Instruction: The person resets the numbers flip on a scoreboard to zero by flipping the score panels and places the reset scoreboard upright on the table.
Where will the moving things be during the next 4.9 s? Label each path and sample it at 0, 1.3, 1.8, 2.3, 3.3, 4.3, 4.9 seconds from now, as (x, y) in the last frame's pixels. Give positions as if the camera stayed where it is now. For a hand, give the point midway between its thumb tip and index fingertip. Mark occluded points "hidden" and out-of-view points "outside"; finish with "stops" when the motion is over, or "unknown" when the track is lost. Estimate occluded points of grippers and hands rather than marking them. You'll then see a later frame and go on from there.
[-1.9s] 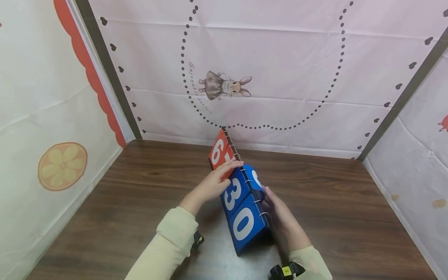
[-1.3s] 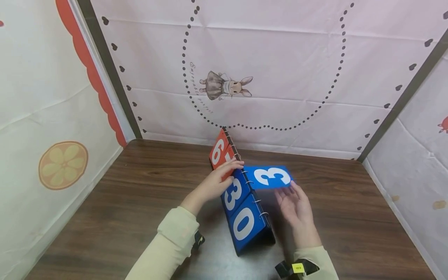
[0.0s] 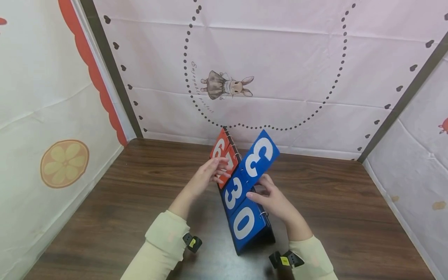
blue number card (2/3): (258, 158) (222, 175) (238, 160) (249, 160) (238, 160) (226, 190) (233, 193)
left hand: (216, 160) (193, 155) (219, 137) (231, 137) (217, 142) (199, 188) (210, 194)

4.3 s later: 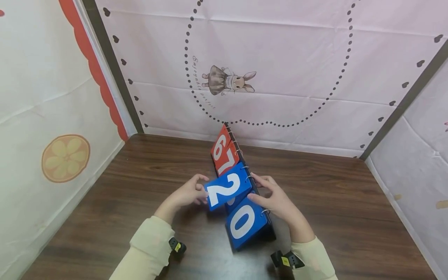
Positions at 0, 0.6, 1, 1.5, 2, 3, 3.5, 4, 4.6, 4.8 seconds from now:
blue number card (2/3): (227, 187) (234, 190) stops
blue number card (1/2): hidden hidden hidden hidden hidden (263, 173) (264, 166) (250, 149) (226, 168) (223, 171)
left hand: (200, 185) (210, 190) (211, 184) (234, 161) (235, 167) (237, 169) (252, 168) (242, 151) (211, 158) (209, 162)
right hand: (241, 183) (241, 183) (246, 180) (254, 187) (252, 188) (268, 174) (284, 166) (284, 168) (281, 173) (272, 175)

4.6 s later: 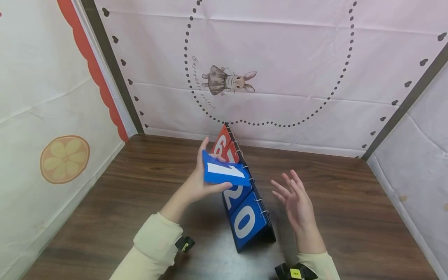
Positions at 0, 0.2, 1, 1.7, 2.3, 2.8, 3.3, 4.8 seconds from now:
blue number card (1/2): (225, 171) (223, 173) (221, 182) (235, 189) (243, 192) stops
left hand: (211, 159) (209, 163) (199, 169) (218, 183) (229, 160) (261, 179) (259, 183) (241, 160)
right hand: (282, 173) (272, 176) (248, 194) (256, 205) (253, 210) stops

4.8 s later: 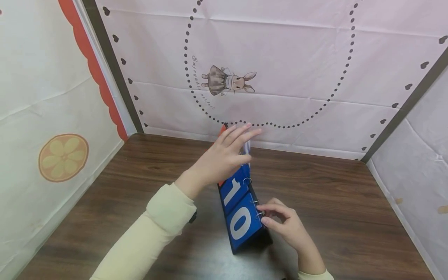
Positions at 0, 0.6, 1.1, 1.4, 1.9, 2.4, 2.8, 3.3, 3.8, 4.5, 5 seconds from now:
blue number card (0/1): (246, 150) (226, 161) (221, 182) (227, 187) (233, 190) (234, 189) (234, 188) (235, 188) (231, 193) stops
left hand: (240, 161) (212, 170) (200, 194) (209, 202) (220, 206) (225, 195) (230, 185) (228, 189) (221, 157) (227, 158) (226, 157)
right hand: (251, 211) (250, 211) (250, 212) (250, 212) (250, 211) (250, 211) (251, 212) (252, 211) (251, 173) (237, 171) (237, 165)

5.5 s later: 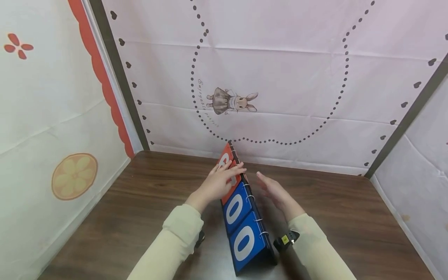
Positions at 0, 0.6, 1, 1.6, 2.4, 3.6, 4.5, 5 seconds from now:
red number card (6/7): hidden (250, 177) (257, 172) (261, 159) (240, 148) (218, 164) (216, 167) (220, 180)
left hand: (232, 175) (231, 174) (233, 170) (240, 167) (232, 153) (217, 159) (192, 154) (200, 175)
right hand: (249, 177) (246, 176) (260, 167) (272, 156) (248, 166) (239, 187) stops

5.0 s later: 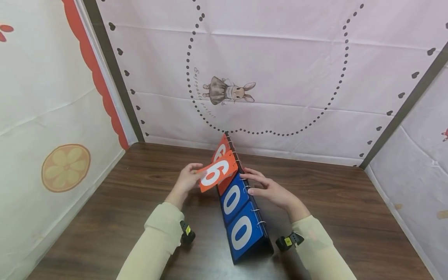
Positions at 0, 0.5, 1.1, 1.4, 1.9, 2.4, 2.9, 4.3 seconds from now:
red number card (6/7): (217, 173) (225, 175) (225, 180) stops
red number card (5/6): hidden hidden hidden hidden hidden (245, 164) (249, 156) (210, 151)
left hand: (196, 168) (206, 171) (232, 153) (232, 154) (229, 152) (228, 152) (235, 154) (206, 151)
right hand: (235, 182) (241, 175) (238, 174) (236, 175) (238, 172) (240, 168) (254, 155) (255, 158)

